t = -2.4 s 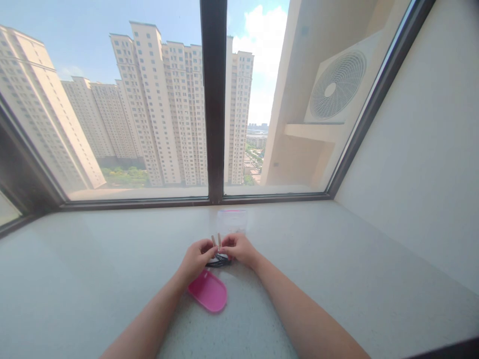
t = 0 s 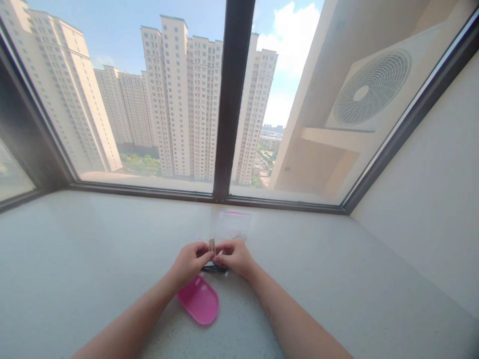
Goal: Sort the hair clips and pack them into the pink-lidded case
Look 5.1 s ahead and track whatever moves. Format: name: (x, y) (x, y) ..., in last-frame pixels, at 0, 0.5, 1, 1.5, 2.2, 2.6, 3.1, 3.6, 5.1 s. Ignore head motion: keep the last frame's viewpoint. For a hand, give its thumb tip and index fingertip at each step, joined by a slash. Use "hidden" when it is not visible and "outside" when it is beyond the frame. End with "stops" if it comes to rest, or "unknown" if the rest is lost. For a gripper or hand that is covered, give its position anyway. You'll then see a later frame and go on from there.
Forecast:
left hand: (215, 253)/(214, 260) (215, 253)/(215, 258) (215, 252)/(216, 256) (215, 250)/(216, 255) (215, 246)/(215, 255) (215, 246)/(215, 256) (216, 248)/(217, 252) (216, 246)/(217, 250) (211, 239)/(209, 235)
right hand: (212, 262)/(211, 255) (213, 261)/(209, 252) (213, 258)/(209, 251) (213, 257)/(209, 252) (214, 256)/(209, 249) (213, 256)/(208, 249) (213, 256)/(208, 251) (213, 253)/(206, 249) (238, 230)/(238, 228)

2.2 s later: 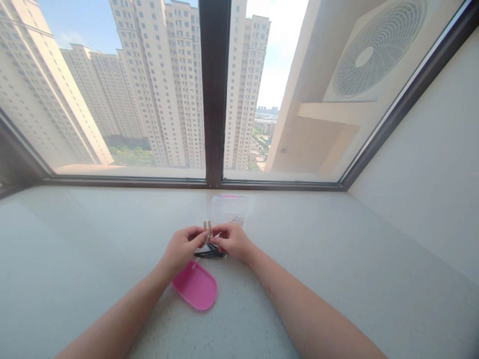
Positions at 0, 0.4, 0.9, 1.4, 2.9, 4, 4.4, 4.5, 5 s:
black snap hair clip: (206, 254) (206, 254) (206, 254) (206, 254) (206, 254) (206, 252) (205, 246) (205, 244) (203, 239)
left hand: (209, 232)/(210, 241) (210, 232)/(210, 241) (210, 234)/(212, 237) (210, 232)/(212, 235) (204, 225)/(203, 221) (210, 256)/(212, 257) (207, 246)/(207, 250) (205, 242)/(204, 246) (201, 236)/(206, 229)
right hand: (209, 241)/(204, 235) (209, 242)/(203, 235) (208, 241)/(203, 237) (208, 238)/(201, 236) (233, 214)/(233, 212) (217, 260)/(207, 250) (217, 252)/(210, 248) (217, 251)/(210, 248) (220, 243)/(214, 243)

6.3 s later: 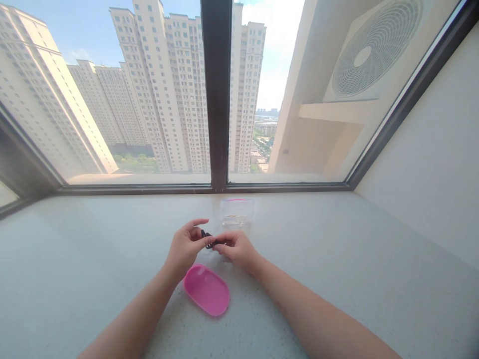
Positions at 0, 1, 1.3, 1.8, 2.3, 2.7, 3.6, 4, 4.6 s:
black snap hair clip: (206, 237) (211, 239) (211, 240) (215, 231) (215, 232) (207, 229) (211, 231) stops
black snap hair clip: (214, 242) (218, 240) (216, 241) (221, 231) (221, 232) (222, 233) (227, 230) stops
left hand: (215, 237)/(210, 223) (215, 236)/(219, 235) (216, 238)/(218, 242) (220, 242)/(221, 233) (215, 244)/(221, 241) (212, 239)/(215, 235) stops
right hand: (214, 249)/(210, 245) (211, 247)/(209, 248) (209, 250)/(206, 248) (215, 241)/(212, 236) (216, 242)/(214, 240) (216, 241)/(216, 238) (219, 238)/(221, 237) stops

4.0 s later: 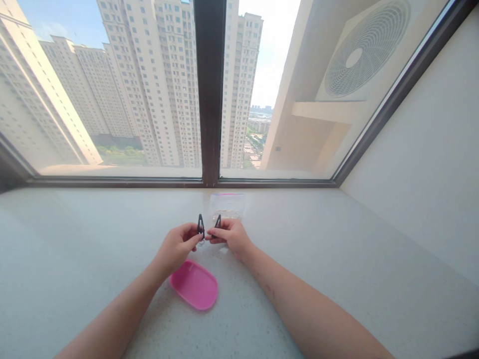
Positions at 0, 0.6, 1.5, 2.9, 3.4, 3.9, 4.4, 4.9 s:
right hand: (210, 231)/(210, 232) (210, 230)/(211, 231) (209, 233)/(212, 235) (207, 237)/(212, 236) stops

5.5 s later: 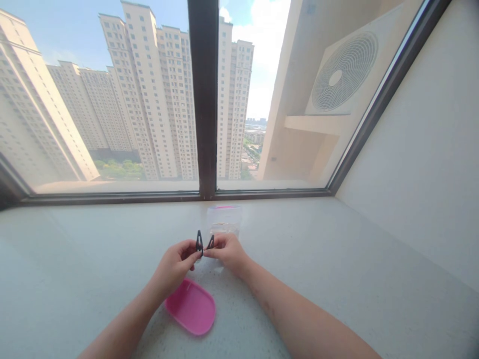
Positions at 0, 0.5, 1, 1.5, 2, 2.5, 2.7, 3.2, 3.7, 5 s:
left hand: (204, 253)/(206, 251) (205, 252)/(206, 250) (205, 249)/(206, 249) (205, 247)/(205, 248) (206, 247)/(207, 243) (205, 248)/(202, 240) (202, 246)/(199, 239) (204, 252)/(200, 243) (205, 254)/(205, 242) (204, 251)/(202, 245)
right hand: (203, 255)/(205, 251) (203, 253)/(208, 250) (205, 253)/(211, 250) (205, 256)/(210, 253) (208, 252)/(210, 249) (208, 247)/(207, 239) (210, 243)/(208, 239) (208, 247)/(206, 241) (206, 252)/(205, 247) (206, 256)/(202, 253)

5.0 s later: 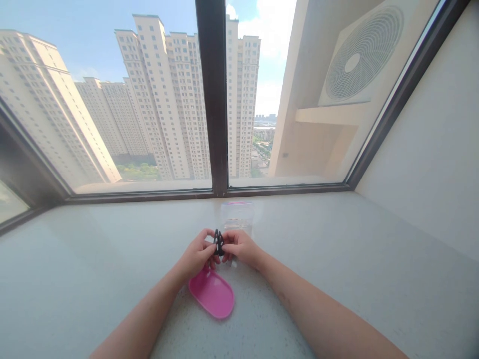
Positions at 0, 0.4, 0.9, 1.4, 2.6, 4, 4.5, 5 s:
left hand: (220, 245)/(217, 239) (218, 245)/(216, 239) (217, 246)/(218, 237) (217, 242)/(219, 234) (219, 238)/(216, 236) (219, 241)/(219, 233) (220, 242)/(220, 233) (214, 239)/(213, 226)

